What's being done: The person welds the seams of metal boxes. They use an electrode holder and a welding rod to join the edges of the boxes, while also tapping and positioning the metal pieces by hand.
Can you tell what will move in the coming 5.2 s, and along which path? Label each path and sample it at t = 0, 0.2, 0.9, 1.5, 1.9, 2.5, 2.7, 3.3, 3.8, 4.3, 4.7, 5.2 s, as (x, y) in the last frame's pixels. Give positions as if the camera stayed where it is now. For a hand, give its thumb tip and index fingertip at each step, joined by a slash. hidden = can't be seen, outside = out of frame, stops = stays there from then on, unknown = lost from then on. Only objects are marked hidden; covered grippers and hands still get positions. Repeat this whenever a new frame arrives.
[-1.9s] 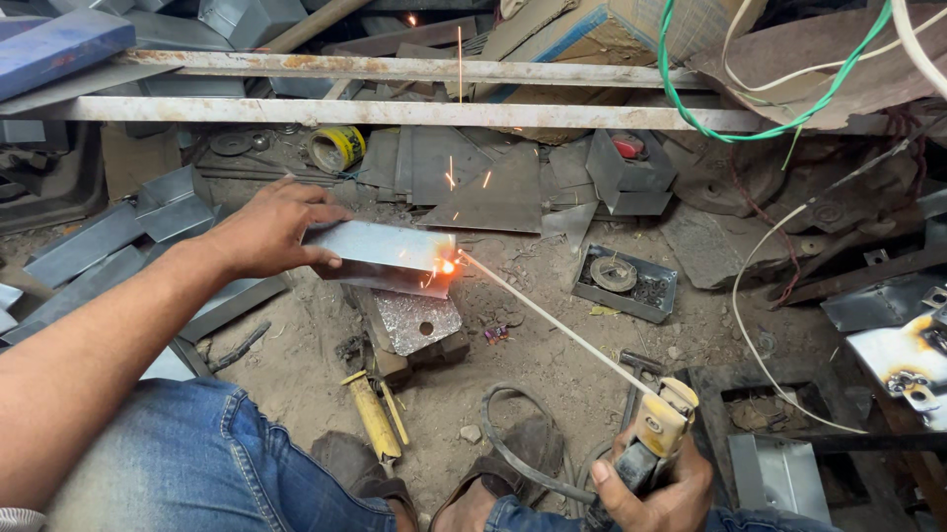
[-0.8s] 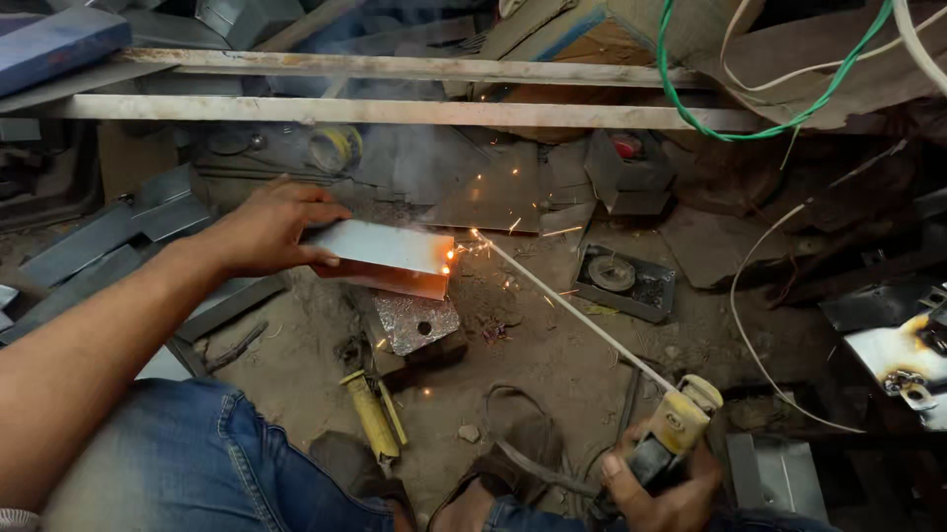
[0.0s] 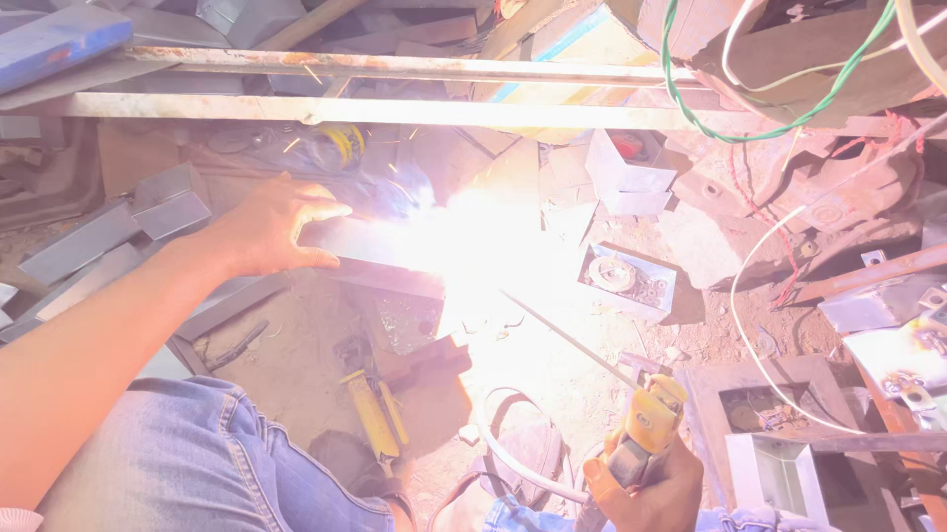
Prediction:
open rectangular galvanized metal box: (376, 253) (379, 252) (378, 254) (375, 252) (375, 252) (373, 251) (373, 250) (378, 251) (379, 253) (386, 235) (387, 282) (384, 262)
yellow and black electrode holder with welding rod: (647, 432) (662, 437) (647, 418) (639, 414) (659, 412) (637, 416) (638, 414) (658, 423) (651, 401) (655, 408) (658, 410) (649, 415)
left hand: (331, 266)/(346, 213) (333, 267)/(349, 213) (330, 268)/(348, 210) (326, 263)/(339, 203) (323, 267)/(341, 201) (325, 263)/(346, 201) (326, 261)/(341, 202) (315, 251)/(318, 190) (358, 268)/(353, 293) (384, 225)/(388, 225) (389, 263)/(405, 262) (392, 245)/(398, 235)
right hand: (594, 461)/(615, 437) (608, 457)/(634, 418) (593, 448)/(617, 429) (583, 443)/(607, 424) (604, 440)/(624, 426) (587, 442)/(609, 422) (586, 437)/(611, 417) (604, 446)/(631, 426) (595, 419)/(632, 406) (600, 426)/(637, 409) (601, 429)/(636, 415) (593, 440)/(634, 417)

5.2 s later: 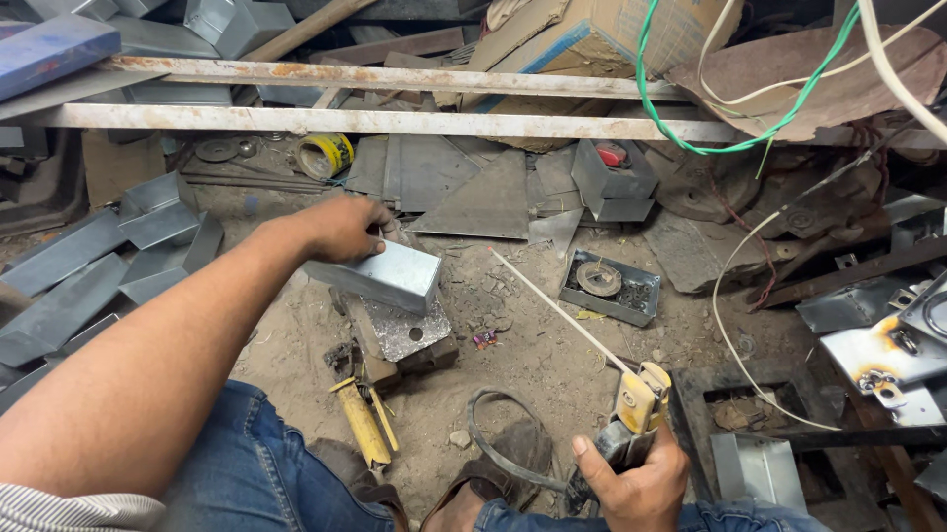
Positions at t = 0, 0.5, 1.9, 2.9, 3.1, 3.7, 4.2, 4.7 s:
yellow and black electrode holder with welding rod: (633, 415) (634, 419) (629, 417) (636, 414) (634, 411) (640, 413) (630, 428) (625, 445)
left hand: (381, 253)/(387, 244) (364, 300)/(396, 246) (377, 320)/(441, 255) (420, 324)/(445, 279) (423, 254)/(428, 213) (392, 262)/(404, 250) (443, 312)/(400, 226) (445, 309)/(398, 232)
right hand: (580, 442)/(620, 418) (581, 445)/(618, 422) (578, 442)/(615, 412) (586, 440)/(620, 414) (584, 438)/(619, 409) (586, 439)/(616, 423) (573, 457)/(604, 436) (574, 475)/(600, 453)

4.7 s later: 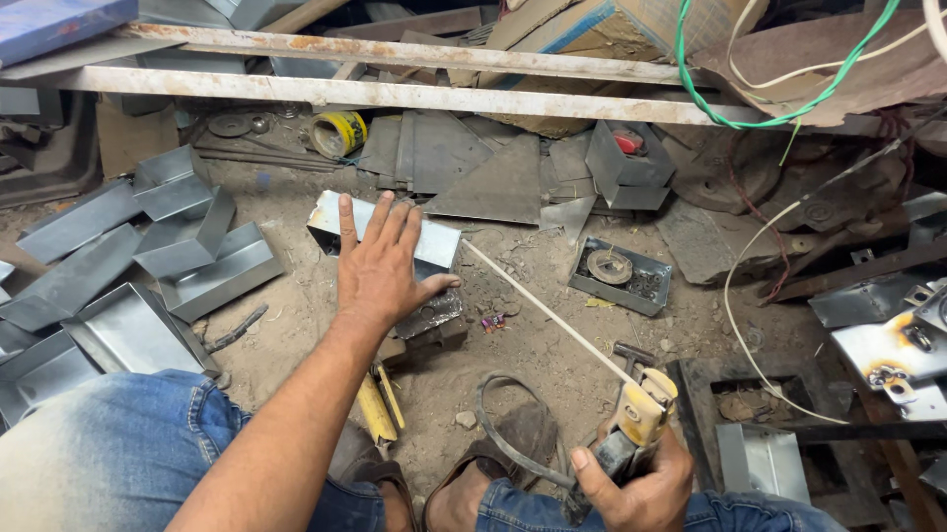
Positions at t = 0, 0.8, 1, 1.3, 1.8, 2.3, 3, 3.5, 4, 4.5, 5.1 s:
yellow and black electrode holder with welding rod: (635, 424) (639, 422) (642, 423) (655, 425) stops
left hand: (458, 286)/(413, 208) (442, 300)/(426, 305) (510, 372)/(511, 368) (588, 502)/(598, 463) (594, 508)/(603, 482) (605, 517)/(601, 490) (599, 518)/(600, 489) (604, 521)/(599, 488) (603, 515)/(601, 490) (587, 501)/(597, 487) (591, 511)/(601, 486)
right hand: (582, 451)/(609, 431) (589, 453)/(616, 431) (590, 449)/(617, 428) (603, 459)/(626, 432) (605, 466)/(625, 443) (606, 463)/(626, 440) (605, 464)/(625, 438) (602, 463)/(623, 432) (601, 463)/(621, 436) stops

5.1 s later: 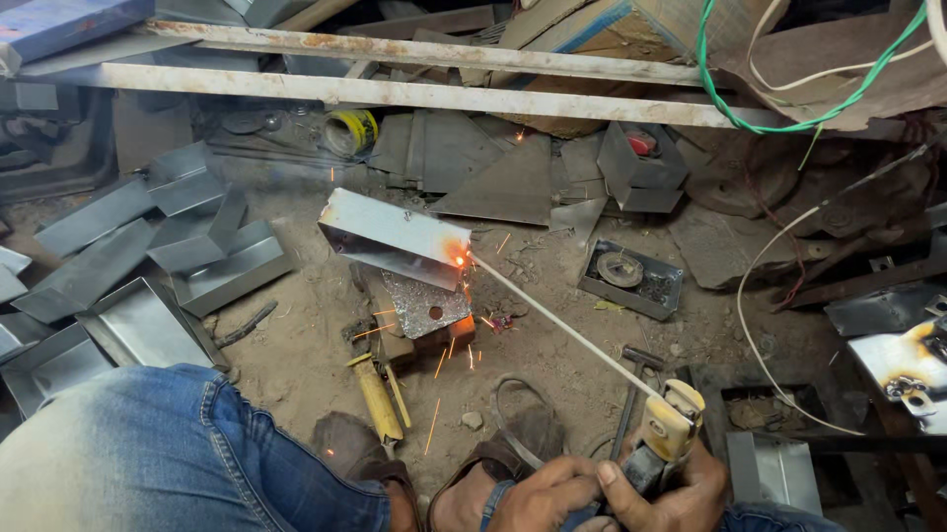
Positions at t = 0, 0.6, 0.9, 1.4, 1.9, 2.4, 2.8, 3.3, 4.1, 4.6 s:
yellow and black electrode holder with welding rod: (663, 437) (658, 435) (667, 440) (658, 436) (670, 442) (660, 434) (651, 427) (644, 421) (660, 410) (618, 447)
left hand: (598, 516)/(608, 491) (593, 517)/(608, 494) (607, 517)/(609, 490) (608, 521)/(608, 489) (597, 515)/(610, 490) (604, 521)/(597, 483) (604, 513)/(597, 465) (600, 510)/(596, 464) (426, 334)/(416, 268) (381, 306)/(373, 235)
right hand: (613, 466)/(633, 446) (611, 466)/(632, 430) (618, 465)/(635, 443) (612, 468)/(633, 441) (618, 466)/(640, 433) (609, 462)/(631, 436) (601, 453)/(628, 426) (595, 447)/(620, 422) (627, 425)/(624, 421) (592, 456)/(624, 417)

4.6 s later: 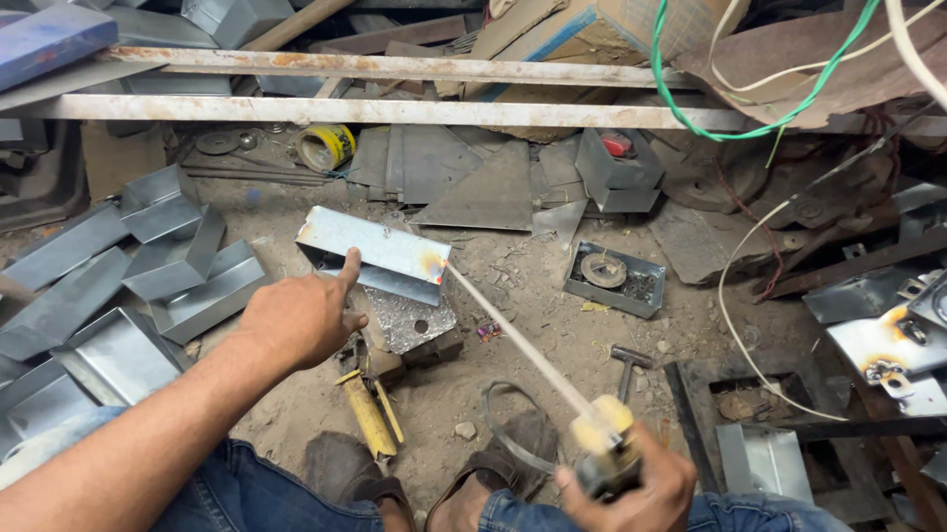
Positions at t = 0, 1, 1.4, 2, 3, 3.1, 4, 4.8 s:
yellow and black electrode holder with welding rod: (607, 449) (629, 435) (627, 434) (635, 425) (626, 440) stops
left hand: (363, 322)/(352, 251) (381, 353)/(358, 286) (379, 352)/(356, 286) (380, 347)/(362, 266) (372, 339)/(354, 254) (371, 339)/(352, 255) (366, 339)/(350, 268) (362, 339)/(342, 270)
right hand: (581, 460)/(611, 419) (581, 463)/(607, 440) (583, 464)/(609, 441) (589, 459)/(609, 442) (582, 467)/(606, 440) (581, 466)/(606, 439) (582, 464)/(606, 426) (586, 461)/(609, 439)

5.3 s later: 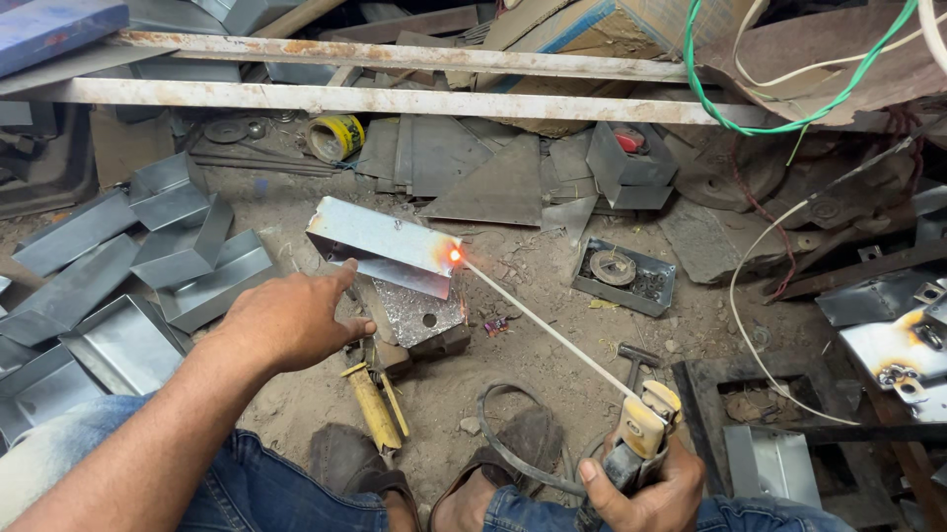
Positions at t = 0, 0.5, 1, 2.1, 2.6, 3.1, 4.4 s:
yellow and black electrode holder with welding rod: (641, 439) (655, 435) (635, 418) (633, 412) (638, 415) (632, 410) (649, 411)
right hand: (592, 462)/(614, 442) (599, 454)/(623, 431) (584, 442)/(610, 424) (580, 433)/(613, 403) (584, 440)/(609, 425) (583, 438)/(611, 422) (591, 432)/(619, 414)

